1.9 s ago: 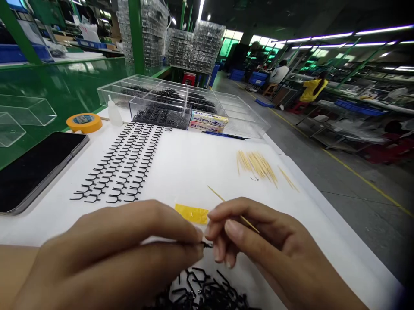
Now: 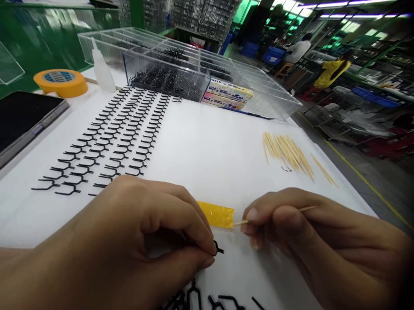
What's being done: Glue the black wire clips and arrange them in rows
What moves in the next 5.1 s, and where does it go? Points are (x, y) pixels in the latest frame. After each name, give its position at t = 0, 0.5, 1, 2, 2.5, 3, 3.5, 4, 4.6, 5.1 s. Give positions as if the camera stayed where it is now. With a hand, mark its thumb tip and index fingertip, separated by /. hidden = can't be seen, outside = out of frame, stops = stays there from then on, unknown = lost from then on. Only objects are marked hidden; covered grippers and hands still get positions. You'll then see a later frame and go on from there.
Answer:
wooden toothpick: (273, 216) (262, 212) (264, 213) (269, 215) (265, 213) (267, 224) (269, 237) (265, 213) (259, 212) (270, 233)
left hand: (195, 245)/(216, 262) (194, 246)/(216, 265) (190, 244)/(216, 263) (190, 246)/(216, 262) (193, 244)/(217, 262) (196, 248)/(219, 260) (198, 247)/(218, 257) (209, 242)/(221, 259) (210, 237)/(222, 262) (209, 236)/(216, 258)
right hand: (264, 203)/(252, 232) (250, 201)/(243, 226) unknown

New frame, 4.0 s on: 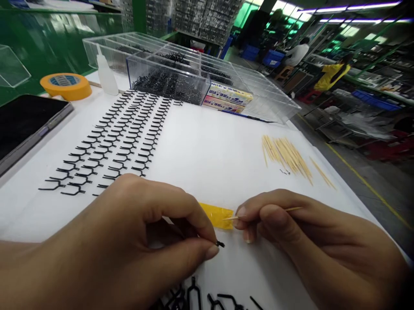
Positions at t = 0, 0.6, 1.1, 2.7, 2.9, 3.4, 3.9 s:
wooden toothpick: (262, 214) (257, 213) (267, 233) hidden (268, 237) (263, 236) (265, 214)
left hand: (209, 241)/(221, 258) (210, 236)/(222, 260) (209, 235)/(216, 256) (209, 237)/(218, 259) (210, 236)/(217, 257) (208, 235)/(221, 256) (211, 229)/(214, 244)
right hand: (231, 200)/(222, 212) (246, 200)/(243, 231) (279, 228)/(249, 239) unknown

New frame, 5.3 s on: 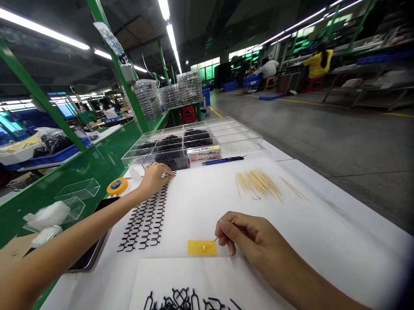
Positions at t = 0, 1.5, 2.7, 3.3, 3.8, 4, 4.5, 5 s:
wooden toothpick: (224, 230) (215, 242) (217, 235) (211, 272) (207, 273) (209, 274) stops
black Y-shaped wire clip: hidden hidden (203, 255) (200, 279) (198, 283) (199, 282) (201, 278) (200, 279)
right hand: (220, 221)/(221, 242) (211, 232)/(215, 245) (210, 232)/(206, 247) (196, 277)/(196, 297) (194, 275)/(196, 295) (195, 277)/(199, 295) (197, 272)/(199, 292) (196, 277)/(200, 296)

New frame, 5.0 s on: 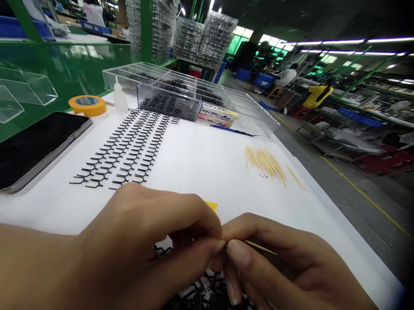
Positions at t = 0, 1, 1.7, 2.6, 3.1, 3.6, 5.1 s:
wooden toothpick: (250, 243) (258, 241) (259, 233) (241, 191) (251, 220) (255, 227) (259, 233)
black Y-shaped wire clip: (225, 245) (232, 247) (232, 239) (214, 200) (224, 222) (226, 229) (227, 233)
right hand: (218, 241)/(214, 264) (230, 237)/(226, 253) (229, 226)/(230, 248) (230, 189)/(220, 199) (226, 217)/(220, 231) (231, 222)/(213, 239) (224, 229)/(224, 248)

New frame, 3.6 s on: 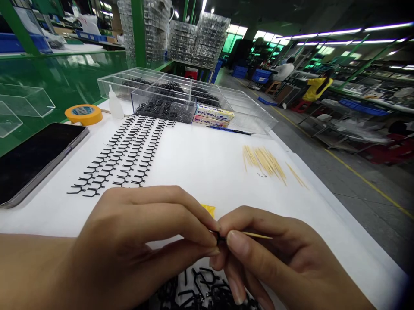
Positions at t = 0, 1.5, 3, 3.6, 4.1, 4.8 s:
wooden toothpick: (245, 233) (251, 239) (251, 241) (239, 205) (228, 202) (234, 206)
black Y-shaped wire clip: (217, 237) (219, 240) (217, 240) (214, 236) (202, 238) (200, 234)
left hand: (208, 240)/(213, 254) (204, 249)/(221, 258) (203, 239)/(220, 252) (207, 239)/(210, 250) (191, 240)/(195, 245) (187, 239)/(195, 242)
right hand: (220, 230)/(206, 246) (217, 236)/(217, 256) (213, 220)/(199, 220) (226, 196)/(221, 212) (220, 196)/(217, 215) (205, 191)/(203, 207)

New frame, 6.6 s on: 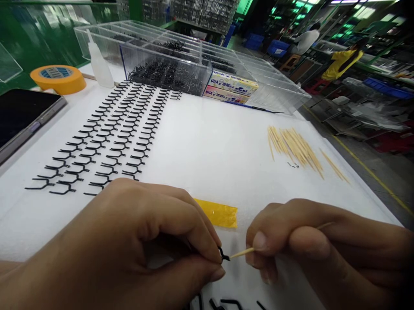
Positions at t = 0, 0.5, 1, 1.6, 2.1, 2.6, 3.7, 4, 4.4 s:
wooden toothpick: (281, 240) (274, 212) (267, 212) (278, 213) (271, 208) (287, 237) (287, 246) (324, 207) hidden
black Y-shaped wire clip: (223, 255) (227, 260) (226, 260) (223, 260) (223, 259) (223, 258) (223, 258) (228, 246) (184, 75)
left hand: (196, 255)/(216, 271) (212, 255)/(221, 274) (224, 244)/(221, 267) (221, 244)/(222, 269) (221, 244)/(218, 270) (220, 246)/(222, 272) (214, 244)/(220, 265) (228, 227)/(226, 239) (194, 75)/(190, 80)
right hand: (287, 233)/(257, 249) (263, 199)/(254, 229) (257, 201)/(252, 233) (265, 196)/(253, 226) (258, 196)/(249, 222) unknown

